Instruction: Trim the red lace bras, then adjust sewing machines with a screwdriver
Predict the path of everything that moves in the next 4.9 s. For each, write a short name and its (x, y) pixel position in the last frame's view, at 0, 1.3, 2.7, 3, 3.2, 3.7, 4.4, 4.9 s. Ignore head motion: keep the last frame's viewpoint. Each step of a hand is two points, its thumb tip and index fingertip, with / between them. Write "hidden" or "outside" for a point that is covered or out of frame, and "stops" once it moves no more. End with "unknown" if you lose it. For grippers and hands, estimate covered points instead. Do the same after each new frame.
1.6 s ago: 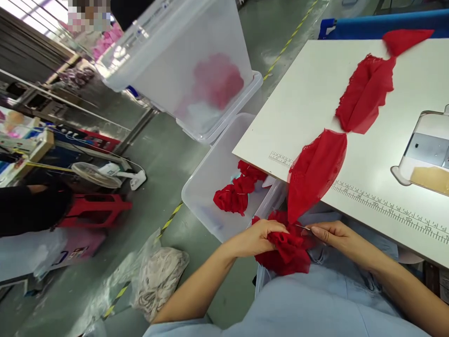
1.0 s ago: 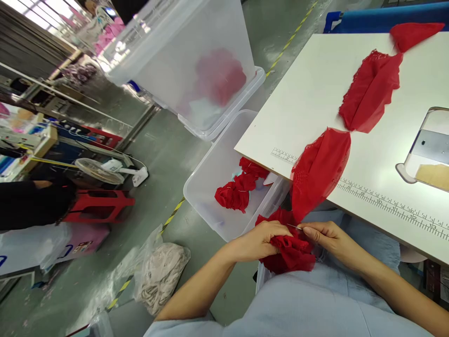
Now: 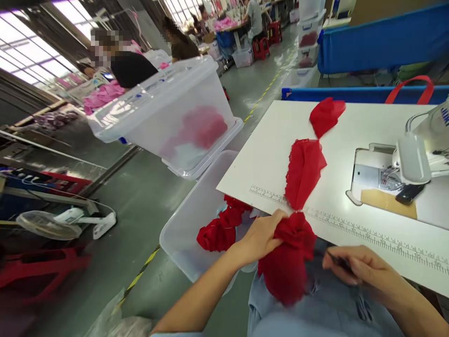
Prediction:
thread snips: (342, 265) (306, 268) hidden (310, 256) (341, 288) (284, 256) (282, 258) (278, 261)
bundle of red lace bra cups: (288, 257) (300, 197) (304, 176) (310, 175) (298, 206) (261, 285) (260, 287) (259, 289)
chain of red lace bra cups: (309, 159) (323, 130) hidden (327, 121) (324, 137) (303, 161) (301, 166) (301, 166)
left hand: (285, 231)/(288, 221) (316, 157)/(315, 157) (315, 146)/(322, 139) (319, 149)/(313, 135) (304, 176)/(306, 163) (251, 273)/(270, 267) (260, 285)/(264, 287) (261, 290)/(265, 293)
right hand: (342, 256)/(319, 265) (312, 274)/(298, 269) unknown

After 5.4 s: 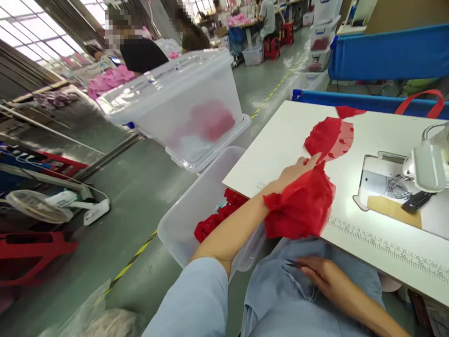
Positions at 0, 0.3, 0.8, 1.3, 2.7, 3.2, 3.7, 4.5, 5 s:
thread snips: (297, 264) (360, 282) (290, 255) hidden (286, 253) (284, 252) (315, 267) (295, 251) (291, 248)
bundle of red lace bra cups: (302, 206) (294, 225) (270, 283) (275, 258) (266, 291) (268, 287) (270, 284) (272, 279) (273, 283)
chain of red lace bra cups: (328, 142) (324, 148) (318, 167) (329, 157) (317, 166) (323, 160) stops
left hand: (312, 178)/(317, 153) (294, 196)/(295, 188) (256, 272)/(270, 265) (299, 212)/(302, 198) (252, 287)/(266, 285) (263, 295)/(268, 294) unknown
right hand: (304, 271)/(296, 274) (359, 272)/(332, 277) (295, 253)/(283, 259) (299, 261)/(292, 275) (288, 254)/(277, 258) (289, 253)/(278, 261) (320, 270)/(309, 272) (300, 251)/(290, 263) (297, 248)/(286, 260)

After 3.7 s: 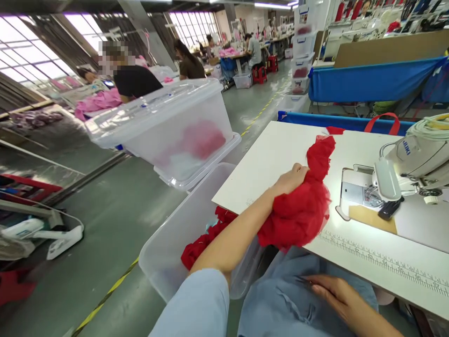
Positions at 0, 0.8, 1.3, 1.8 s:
thread snips: (306, 282) (284, 266) (281, 264) hidden
bundle of red lace bra cups: (261, 306) (263, 301) (264, 305) (308, 218)
chain of red lace bra cups: (304, 175) (304, 175) (306, 173) (321, 149)
right hand: (310, 284)/(301, 288) (288, 266)/(280, 280) (287, 263)/(277, 277) unknown

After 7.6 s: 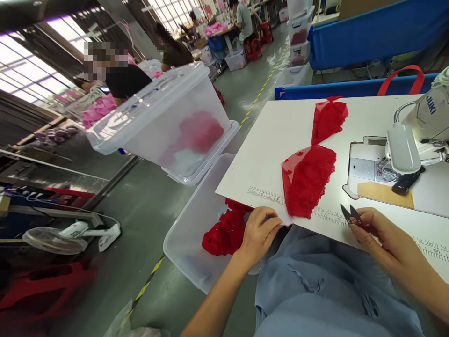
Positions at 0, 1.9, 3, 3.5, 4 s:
thread snips: (354, 219) hidden (295, 247) (302, 262) (311, 258)
chain of red lace bra cups: (316, 154) (325, 159) (312, 157) (327, 144) (312, 195)
small bundle of red lace bra cups: (309, 180) (311, 217) (288, 274) (322, 189) (278, 270)
left hand: (279, 223)/(283, 224) (294, 203)/(291, 197) (292, 263)/(292, 273) (315, 150)/(315, 147) (279, 253)/(284, 255)

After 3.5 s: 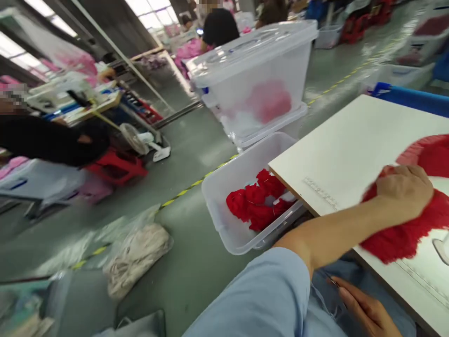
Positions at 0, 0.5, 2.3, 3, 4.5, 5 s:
thread snips: (333, 281) (346, 286) hidden (313, 255) (420, 275) (420, 275)
chain of red lace bra cups: (417, 178) (383, 226) (418, 189) (401, 187) outside (430, 190)
small bundle of red lace bra cups: (389, 225) (305, 271) (303, 281) (297, 274) (366, 222) (350, 230)
left hand: (413, 179)/(411, 175) (314, 257)/(314, 261) (311, 269)/(314, 273) (297, 266)/(305, 276) (390, 201)/(383, 199) unknown
right hand: (337, 290)/(325, 282) (347, 278)/(329, 272) unknown

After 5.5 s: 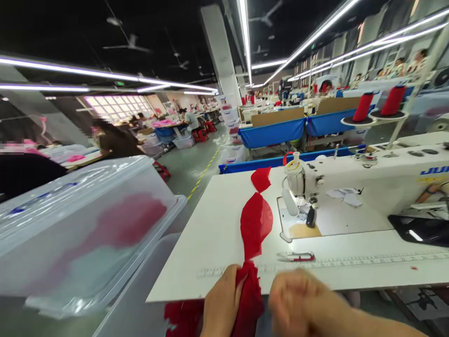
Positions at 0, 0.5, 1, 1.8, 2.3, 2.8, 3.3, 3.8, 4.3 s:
thread snips: (296, 256) (296, 256) (295, 258) outside outside (257, 332) (258, 323) (256, 335) (279, 333)
chain of red lace bra cups: (255, 223) (251, 227) (249, 239) (245, 220) (247, 215) (255, 196) (242, 218) (245, 214) (253, 194)
small bundle of red lace bra cups: (248, 300) (244, 306) outside outside outside (260, 253) outside outside (247, 248)
left hand: (236, 279)/(241, 276) (233, 284)/(238, 282) (239, 327)/(241, 324) outside outside (252, 214)/(257, 214) outside outside (252, 213)/(241, 207)
right hand: (276, 289)/(274, 307) (292, 233)/(284, 227) (286, 250)/(286, 243) outside outside unknown

